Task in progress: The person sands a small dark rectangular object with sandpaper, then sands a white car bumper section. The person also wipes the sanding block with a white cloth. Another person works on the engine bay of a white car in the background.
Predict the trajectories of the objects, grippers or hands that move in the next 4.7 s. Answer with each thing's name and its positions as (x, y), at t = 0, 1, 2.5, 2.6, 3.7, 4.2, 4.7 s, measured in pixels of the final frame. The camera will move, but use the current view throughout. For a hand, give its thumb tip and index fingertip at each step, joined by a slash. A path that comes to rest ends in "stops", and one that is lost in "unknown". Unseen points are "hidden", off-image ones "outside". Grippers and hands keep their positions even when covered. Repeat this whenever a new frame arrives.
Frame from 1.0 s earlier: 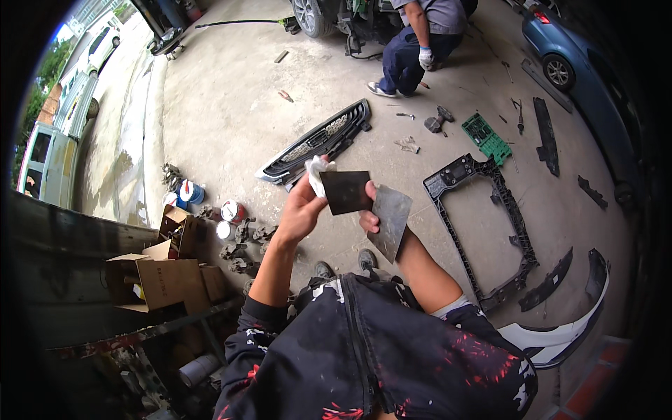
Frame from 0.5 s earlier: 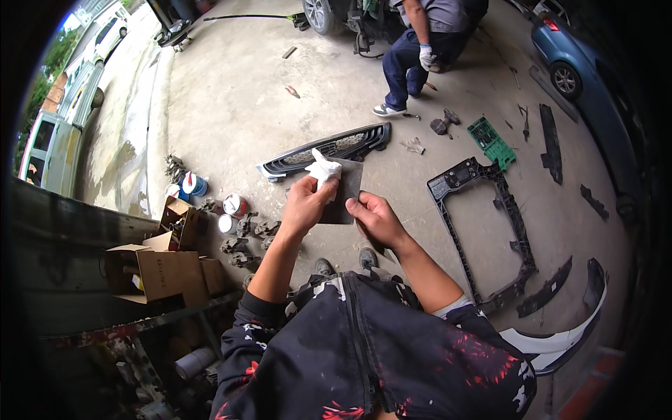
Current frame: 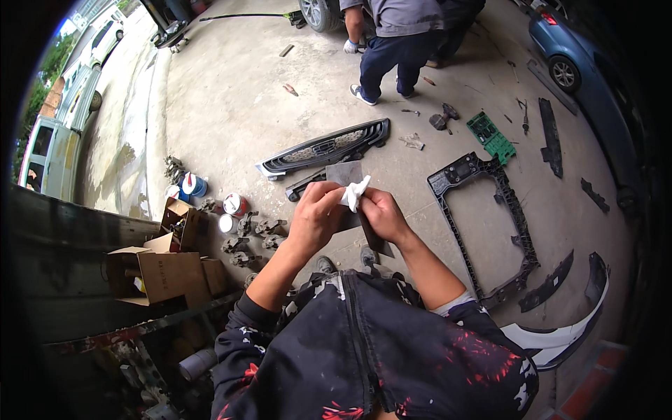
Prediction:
crumpled white cloth: (355, 193) (375, 182) (267, 70) (269, 72) (162, 109) (182, 165) (183, 160)
dark rectangular metal scraper: (345, 189) (366, 191) (263, 74) (262, 73) (191, 88) (179, 87) (182, 53)
gray metal scraper: (376, 235) (402, 217) (288, 81) (289, 81) (206, 84) (190, 77) (193, 47)
left hand: (340, 205)/(344, 190) (356, 191)/(369, 180) (259, 83)/(265, 70) (260, 85)/(267, 71) (155, 113)/(162, 107) (182, 161)/(184, 161) (186, 154)/(188, 159)
right hand: (354, 197)/(346, 199) (378, 190)/(368, 189) (274, 69)/(272, 78) (274, 68)/(274, 77) (198, 78)/(200, 82) (183, 76)/(185, 78) (186, 46)/(189, 48)

